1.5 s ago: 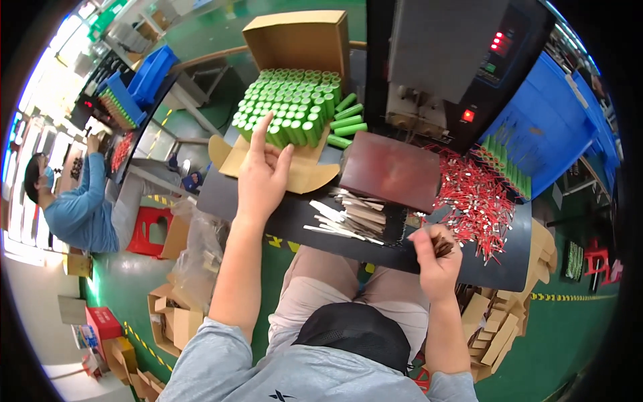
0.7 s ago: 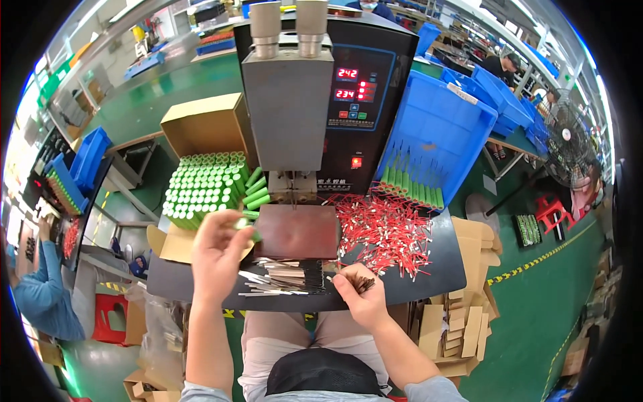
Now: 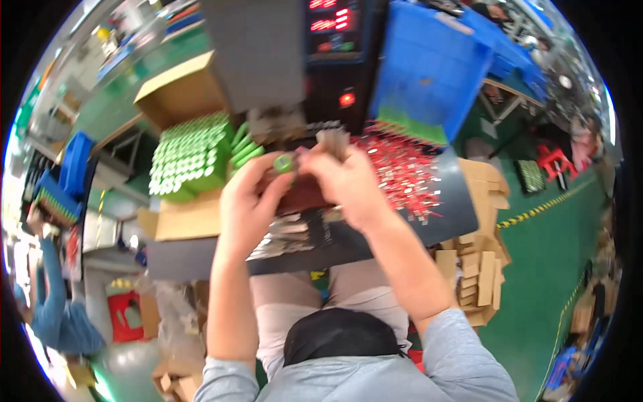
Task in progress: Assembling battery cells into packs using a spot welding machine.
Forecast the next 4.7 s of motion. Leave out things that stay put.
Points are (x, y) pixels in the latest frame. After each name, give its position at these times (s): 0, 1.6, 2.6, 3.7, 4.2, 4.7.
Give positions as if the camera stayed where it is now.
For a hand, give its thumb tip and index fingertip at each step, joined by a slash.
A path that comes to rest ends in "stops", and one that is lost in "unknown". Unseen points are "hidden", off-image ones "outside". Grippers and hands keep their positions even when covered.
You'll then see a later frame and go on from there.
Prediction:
green battery cell: (284, 167) (291, 153) (268, 173) (279, 167) (289, 156) (286, 156)
bundle of metal strips: (334, 143) (325, 124) (382, 202) (376, 210) (379, 208) (373, 213)
metal strip with black lead: hidden hidden hidden (277, 215) (292, 202) (290, 203)
left hand: (287, 178)/(281, 160) (291, 166)/(287, 149) (280, 183)/(277, 163) (306, 171)/(300, 140) (297, 166)/(290, 151) (295, 166)/(289, 150)
right hand: (306, 154)/(307, 161) (298, 139)/(306, 154) (365, 205)/(370, 198) (367, 213)/(372, 203) (367, 215)/(372, 205) (368, 221)/(373, 209)

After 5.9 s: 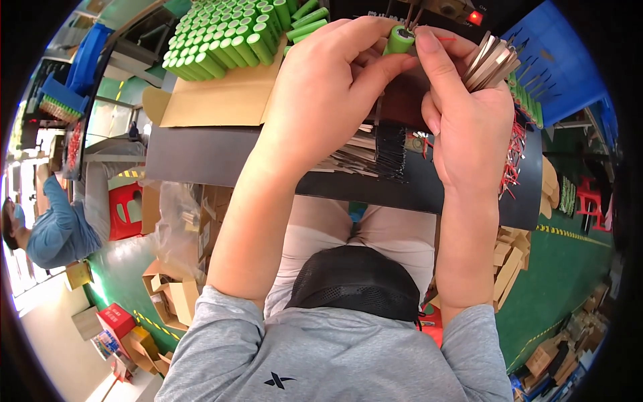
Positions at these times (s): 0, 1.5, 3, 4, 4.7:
green battery cell: hidden hidden hidden (220, 78) (405, 45)
bundle of metal strips: (489, 63) (491, 72) (542, 142) (461, 170) (508, 129)
metal strip with black lead: hidden hidden hidden (434, 146) (457, 96)
left hand: (406, 65)/(393, 33) (393, 71)/(392, 47) (373, 242)/(377, 236) (225, 76)/(213, 71) (415, 76)/(418, 46)
right hand: (426, 38)/(419, 33) (432, 47)/(419, 45) (523, 116)/(521, 110) (424, 156)/(414, 153) (456, 107)/(447, 117)

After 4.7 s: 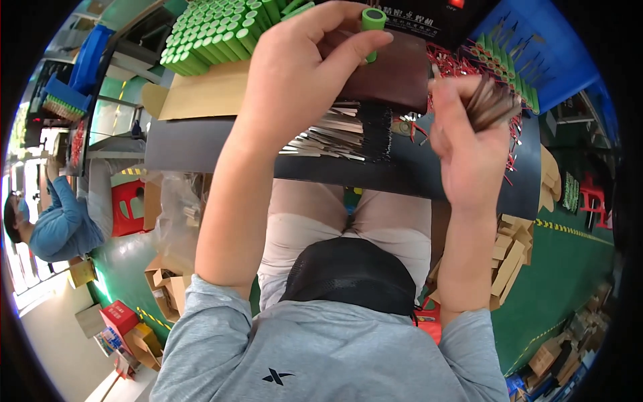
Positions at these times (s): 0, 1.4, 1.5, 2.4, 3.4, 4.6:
green battery cell: (373, 26) (371, 27) (373, 29) (343, 28) (374, 27) (374, 26)
bundle of metal strips: (491, 104) (445, 19) (460, 27) (470, 135) (504, 121) (460, 39)
metal strip with black lead: (436, 74) (390, 22) (395, 28) (371, 81) (368, 91) (362, 95)
left hand: (385, 53)/(386, 25) (378, 46)/(367, 21) (373, 48)/(367, 25) (369, 42)/(361, 31) (386, 47)/(370, 31) (379, 43)/(367, 24)
right hand: (435, 85)/(427, 96) (403, 18)/(393, 21) (417, 22)/(406, 31) (451, 130)/(460, 130) (473, 107)/(473, 98) (397, 18)/(393, 18)

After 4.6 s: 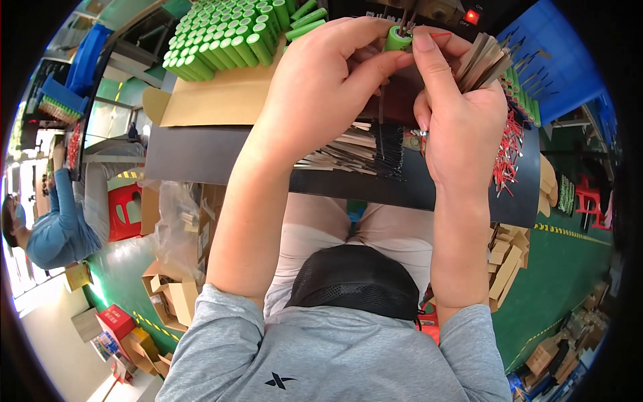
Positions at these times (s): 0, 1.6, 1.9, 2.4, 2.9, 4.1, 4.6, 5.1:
green battery cell: (397, 41) (392, 35) (396, 42) (395, 45) (405, 155) (416, 192) (422, 215) (499, 176)
bundle of metal strips: (482, 62) (482, 59) (489, 66) (494, 77) (512, 202) (512, 226) (511, 239) (550, 208)
metal strip with black lead: (381, 111) (377, 104) (378, 107) (378, 109) (377, 227) (384, 263) (386, 284) hidden
red wire with metal tab: (434, 34) (409, 27) (416, 37) (432, 44) (449, 160) (454, 194) (458, 216) hidden
left hand: (401, 59)/(389, 37) (398, 51)/(397, 39) (393, 55)/(392, 41) (392, 66)/(389, 46) (400, 171)/(407, 143) (410, 212)/(418, 182) (416, 240)/(418, 215) (412, 220)/(417, 245)
right hand: (423, 36)/(416, 34) (408, 29)/(407, 29) (426, 41)/(418, 33) (432, 50)/(423, 42) (448, 164)/(452, 150) (457, 199)/(460, 187) (457, 222)/(462, 206) (516, 188)/(516, 173)

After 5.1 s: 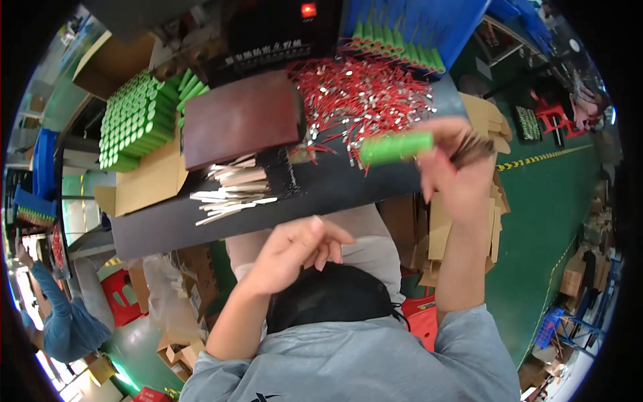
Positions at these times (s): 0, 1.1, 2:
bundle of metal strips: (472, 150) (353, 165) (343, 162)
left hand: (324, 228)/(348, 246) (178, 186)/(166, 166) (156, 151)/(144, 147)
right hand: (420, 150)/(416, 134) (332, 166)/(323, 158) (307, 164)/(295, 166)

